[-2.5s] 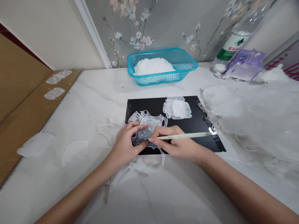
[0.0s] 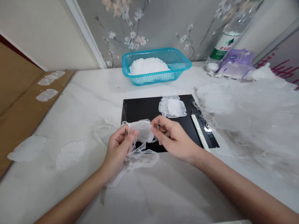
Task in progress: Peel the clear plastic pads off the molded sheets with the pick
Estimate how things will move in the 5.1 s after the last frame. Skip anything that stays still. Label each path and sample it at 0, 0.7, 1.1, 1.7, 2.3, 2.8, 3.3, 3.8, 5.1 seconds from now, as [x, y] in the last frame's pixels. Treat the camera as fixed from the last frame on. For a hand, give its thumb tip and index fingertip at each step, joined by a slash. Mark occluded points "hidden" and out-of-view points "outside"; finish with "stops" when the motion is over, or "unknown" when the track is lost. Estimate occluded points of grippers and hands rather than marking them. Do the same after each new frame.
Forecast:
white craft knife pick: [200, 133] [200, 133] [200, 133] [200, 133] [200, 133] [200, 133] [200, 133] [199, 135] [189, 140]
clear plastic pad: [142, 131] [153, 125] [148, 127] [150, 142] [149, 137] [151, 132] [135, 130] [139, 136] [138, 143]
stringy molded plastic sheet scrap: [137, 143] [134, 133] [133, 132] [136, 137] [139, 139] [141, 139] [146, 133] [152, 130] [147, 128]
left hand: [135, 129]/[128, 143] [119, 130]/[115, 144] [132, 130]/[118, 107] [139, 137]/[142, 132] [138, 133]/[141, 134] [133, 130]/[136, 132] [140, 129]/[136, 130] [138, 129]/[137, 126] [148, 139]/[147, 128]
right hand: [151, 131]/[151, 129] [160, 115]/[161, 121] [154, 126]/[154, 121] [145, 137]/[149, 143] [152, 126]/[154, 134] [156, 121]/[157, 130] [154, 135]/[150, 134] [202, 134]/[193, 126] [157, 138]/[157, 141]

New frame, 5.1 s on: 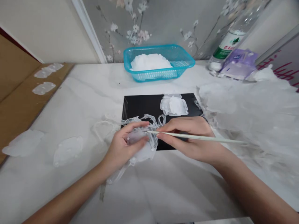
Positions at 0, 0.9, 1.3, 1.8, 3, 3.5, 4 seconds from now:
white craft knife pick: [196, 138] [180, 158] [209, 138] [182, 142] [189, 128] [188, 133] [181, 121]
clear plastic pad: [139, 141] [143, 148] [140, 146] [144, 152] [134, 132] [145, 143] [145, 142]
left hand: [150, 137]/[148, 125] [150, 145]/[156, 128] [148, 141]/[149, 121] [146, 136]/[140, 114] [130, 121]/[124, 119] [149, 136]/[146, 142] [149, 134]/[147, 139]
right hand: [160, 136]/[159, 138] [155, 139]/[154, 143] [179, 107]/[171, 111] [149, 132]/[165, 133] [169, 126]/[177, 125] [169, 119]/[179, 121] [169, 115]/[181, 116]

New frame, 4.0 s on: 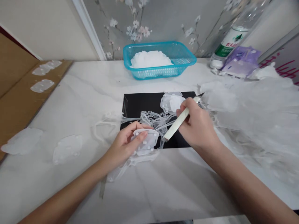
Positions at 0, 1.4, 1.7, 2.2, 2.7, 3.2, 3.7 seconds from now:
white craft knife pick: [181, 119] [188, 146] [190, 147] [209, 138] [205, 145] [191, 154] [207, 137]
left hand: [148, 132]/[147, 137] [146, 140]/[153, 125] [145, 142]/[153, 126] [144, 142]/[151, 124] [145, 144]/[153, 126] [146, 142]/[154, 125] [146, 142]/[152, 123]
right hand: [169, 113]/[182, 114] [158, 134]/[156, 139] [160, 133]/[159, 139] [161, 131]/[165, 140] [160, 134]/[163, 142] [161, 132]/[161, 139] [163, 131]/[171, 138]

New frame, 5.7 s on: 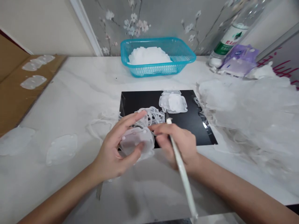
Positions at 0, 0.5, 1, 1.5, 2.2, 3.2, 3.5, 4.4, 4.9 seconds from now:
white craft knife pick: [181, 168] [204, 163] hidden hidden [210, 186] [192, 134] [180, 142] [216, 130] [232, 143]
clear plastic pad: [138, 142] [167, 127] [226, 171] outside [166, 109] [127, 133] [119, 152] [158, 115] [165, 101]
stringy molded plastic sheet scrap: [150, 117] [126, 125] [213, 121] hidden hidden hidden hidden hidden hidden
left hand: [141, 145]/[144, 115] [114, 116]/[100, 95] unknown
right hand: [156, 136]/[153, 135] [181, 130]/[196, 150] unknown

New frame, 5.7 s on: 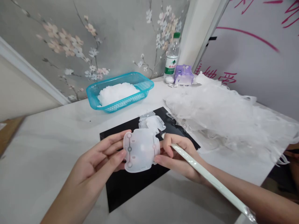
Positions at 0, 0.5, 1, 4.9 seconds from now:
white craft knife pick: [206, 174] [200, 176] [198, 169] [49, 186]
clear plastic pad: [141, 150] [136, 146] [135, 146] hidden
left hand: [131, 152]/[129, 134] [130, 144]/[128, 132] [129, 146]/[125, 133] unknown
right hand: [156, 162]/[173, 158] [157, 149]/[169, 153] [157, 141]/[169, 149] outside

